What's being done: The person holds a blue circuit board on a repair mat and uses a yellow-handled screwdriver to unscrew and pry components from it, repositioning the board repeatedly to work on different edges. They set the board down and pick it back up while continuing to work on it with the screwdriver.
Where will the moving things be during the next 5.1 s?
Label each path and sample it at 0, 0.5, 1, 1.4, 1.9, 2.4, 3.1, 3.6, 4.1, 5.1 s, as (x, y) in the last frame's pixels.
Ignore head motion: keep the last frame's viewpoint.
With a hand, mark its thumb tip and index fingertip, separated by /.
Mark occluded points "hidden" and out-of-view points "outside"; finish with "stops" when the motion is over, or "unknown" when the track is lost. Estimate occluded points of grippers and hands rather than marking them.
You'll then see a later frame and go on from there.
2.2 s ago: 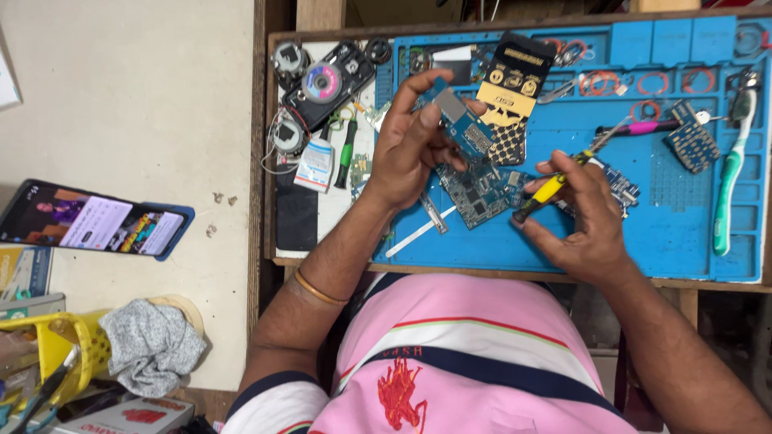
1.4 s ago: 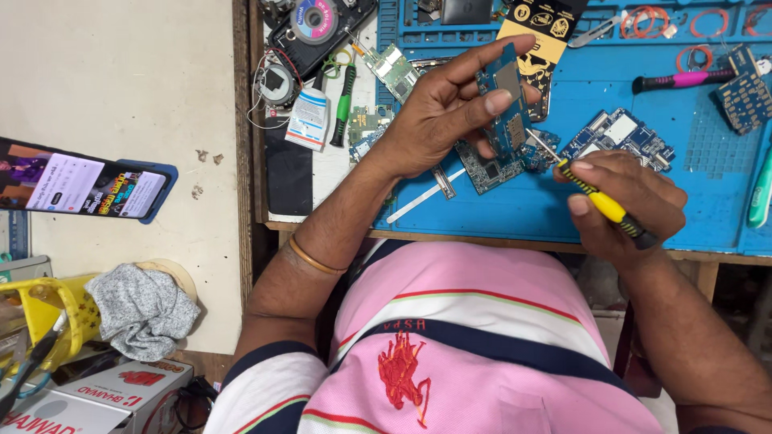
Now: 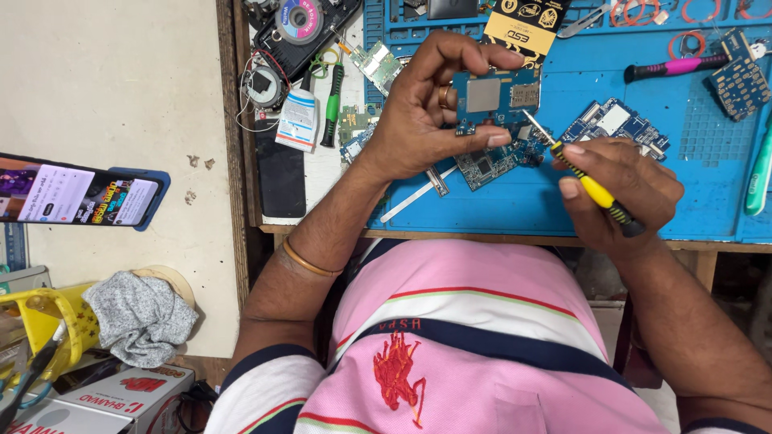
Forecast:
blue circuit board with silver shield and SIM slot: (498, 99) (496, 102) (501, 96) (507, 100) (490, 89) (494, 91) (509, 123) (517, 117) (507, 127) (520, 141)
yellow and black screwdriver: (587, 181) (582, 173) (621, 153) (609, 167) (594, 186) (614, 186) (604, 164) (607, 174) (624, 161) (584, 195)
left hand: (500, 141)/(475, 81) (504, 137)/(476, 87) (504, 132)/(485, 82) (494, 113)/(493, 43) (489, 101)/(480, 32) (493, 105)/(488, 37) (506, 136)/(523, 67) (506, 149)/(515, 59) (504, 162)/(495, 69) (518, 181)/(524, 103)
right hand: (562, 173)/(570, 152) (560, 169)/(567, 146) (598, 147)/(601, 120) (589, 161)/(587, 140) (575, 176)/(569, 165) (591, 175)/(583, 163) (583, 160)/(583, 136) (587, 168)/(583, 154) (605, 155)/(599, 140) (563, 196)/(561, 177)

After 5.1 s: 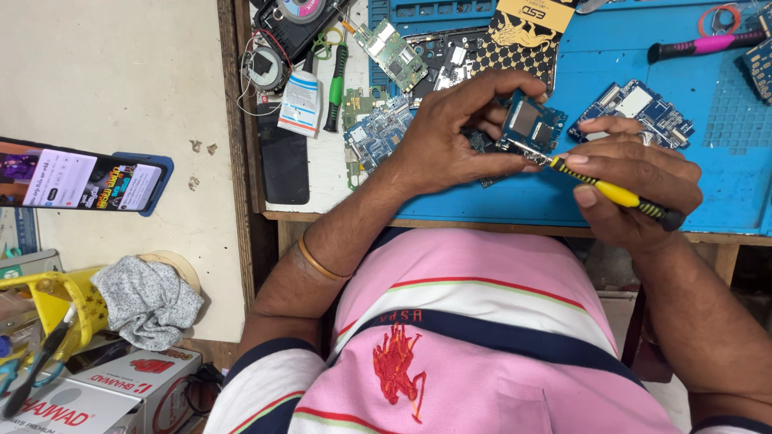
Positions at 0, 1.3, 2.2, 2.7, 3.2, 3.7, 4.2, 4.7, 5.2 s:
blue circuit board with silver shield and SIM slot: (531, 127) (519, 114) (520, 106) (522, 105) (522, 103) (521, 102) (522, 104) (523, 109) (565, 114)
yellow and black screwdriver: (597, 184) (590, 194) (579, 193) (584, 189) (644, 158) (577, 198) (565, 192) (662, 117) (630, 148)
left hand: (527, 169)/(536, 86) (536, 147)/(496, 95) (539, 139)/(485, 117) (542, 139)/(486, 119) (538, 135)/(496, 110) (538, 133)/(493, 112) (535, 132)/(490, 111) (539, 154)/(492, 110) (541, 167)/(540, 80)
right hand: (574, 185)/(574, 164) (565, 188)/(563, 174) (554, 192)/(554, 173) (559, 187)/(560, 167) (614, 168)/(623, 142) (552, 193)/(548, 175) (543, 182)/(544, 172) (624, 136)/(628, 113) (599, 144)/(593, 161)

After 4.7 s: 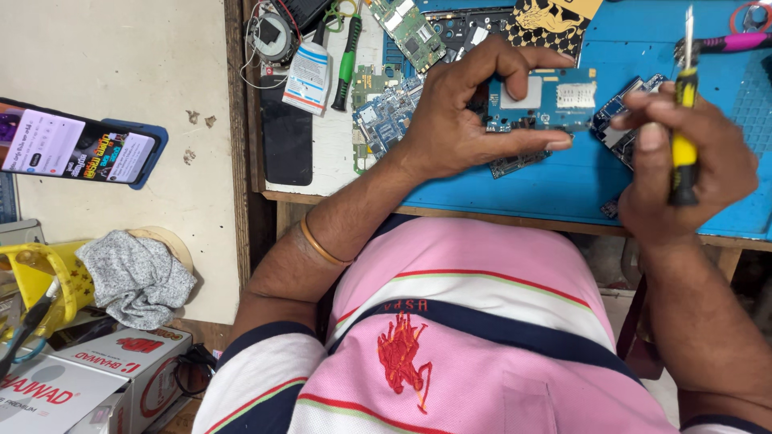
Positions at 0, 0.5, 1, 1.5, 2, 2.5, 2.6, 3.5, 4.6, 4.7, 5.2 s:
blue circuit board with silver shield and SIM slot: (543, 98) (584, 106) (610, 96) (591, 96) (597, 96) (593, 101) (594, 102) (608, 91) (607, 92) (605, 92) (613, 89)
yellow and black screwdriver: (685, 115) (645, 145) (661, 134) (644, 126) (649, 126) (651, 129) (651, 130) (660, 125) (650, 131) (649, 133) (659, 128)
left hand: (555, 145)/(511, 97) (557, 160)/(564, 67) (547, 126)/(558, 101) (544, 126)/(546, 116) (546, 128)/(551, 109) (547, 133)/(542, 120) (549, 135)/(542, 122) (550, 126)/(553, 108) (543, 111)/(550, 74) (541, 110)/(548, 75) (539, 102)/(558, 54)
right hand: (643, 132)/(650, 109) (614, 139)/(606, 156) (643, 122)/(620, 139) (620, 120)/(602, 133) (628, 115)/(606, 133) (628, 120)/(605, 143) (630, 121)/(608, 144) (647, 113)/(619, 132) (627, 127)/(614, 143) (628, 128)/(613, 144) (642, 119)/(617, 137)

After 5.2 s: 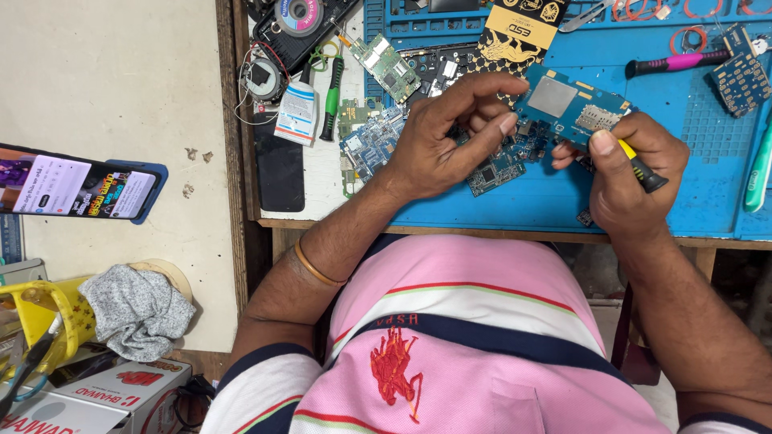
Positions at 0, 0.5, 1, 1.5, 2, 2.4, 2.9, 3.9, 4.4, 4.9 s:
blue circuit board with silver shield and SIM slot: (573, 110) (571, 112) (568, 112) (567, 114) (573, 111) (572, 116) (568, 117) (560, 117) (553, 124) (538, 117)
left hand: (508, 125)/(519, 83) (506, 124)/(517, 68) (508, 127)/(518, 70) (504, 130)/(517, 76) (506, 135)/(522, 80) (501, 125)/(517, 73) (503, 128)/(511, 75) (499, 132)/(514, 63) (519, 169)/(527, 73) (522, 160)/(506, 91)
right hand: (602, 135)/(584, 152) (592, 141)/(584, 156) (590, 140)/(584, 156) (594, 142)/(582, 158) (609, 129)/(593, 154) (603, 138)/(587, 154) (597, 141)/(585, 157) (588, 136)/(572, 144) (590, 140)/(574, 159) (600, 138)/(575, 138)

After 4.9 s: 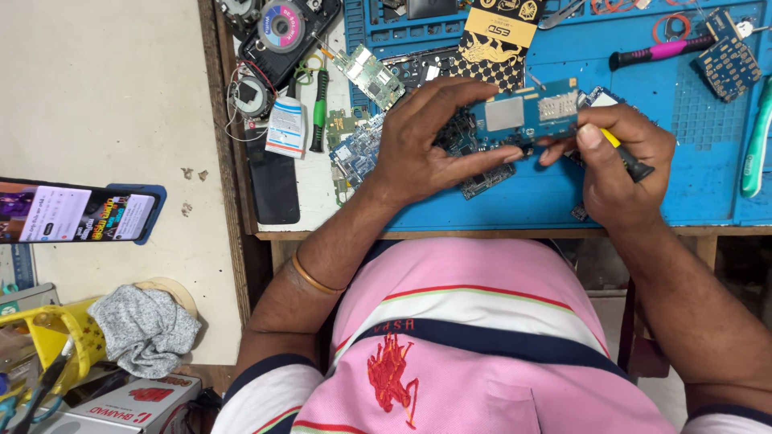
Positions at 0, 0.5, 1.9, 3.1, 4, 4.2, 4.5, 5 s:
blue circuit board with silver shield and SIM slot: (525, 115) (523, 114) (524, 126) (526, 132) (527, 147) (521, 145) (520, 145) (526, 141)
yellow and black screwdriver: (602, 131) (600, 133) (592, 137) (596, 144) (601, 146) (592, 152) (587, 154) (588, 133)
left hand: (512, 159)/(490, 91) (510, 161)/(486, 94) (514, 163)/(487, 114) (506, 176)/(489, 116) (491, 139)/(476, 165) (487, 132)/(472, 161) (488, 131)/(474, 156) (492, 135)/(489, 137)
right hand: (589, 132)/(565, 133) (579, 136)/(571, 133) (568, 141)/(560, 135) (568, 155)/(573, 145) (588, 143)/(573, 155) (576, 154)/(563, 164) (562, 154)/(561, 163) (565, 140)/(569, 131)

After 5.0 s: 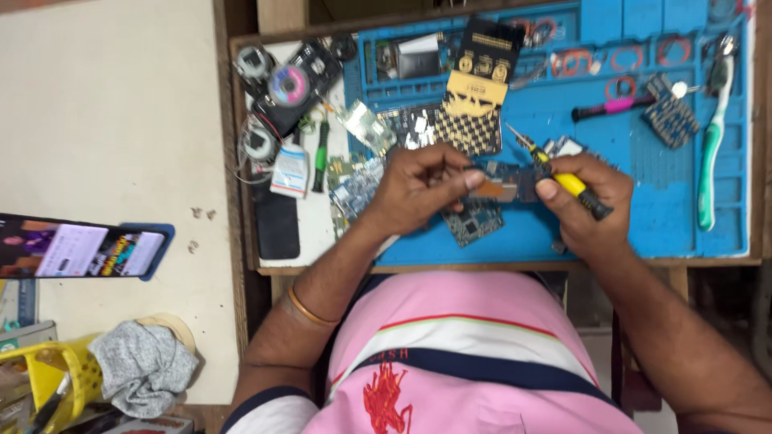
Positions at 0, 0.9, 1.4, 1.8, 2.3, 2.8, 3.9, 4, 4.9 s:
blue circuit board with silver shield and SIM slot: (507, 183) (511, 181) (509, 174) (506, 167) (507, 176) (509, 172) (505, 178) stops
left hand: (475, 179)/(473, 180) (482, 199)/(478, 178) (470, 182)/(478, 167) (461, 181)/(473, 170) (462, 182)/(476, 174) (478, 196)/(481, 134) (479, 211)/(476, 134) (477, 212)/(475, 135) (480, 213)/(470, 130)
right hand: (543, 182)/(546, 175) (546, 174)/(548, 177) (556, 181)/(533, 168) (536, 193)/(535, 153) (526, 204)/(529, 153) (518, 210)/(541, 152) (514, 218)/(536, 158) (516, 218)/(535, 158) (514, 207)/(537, 150)

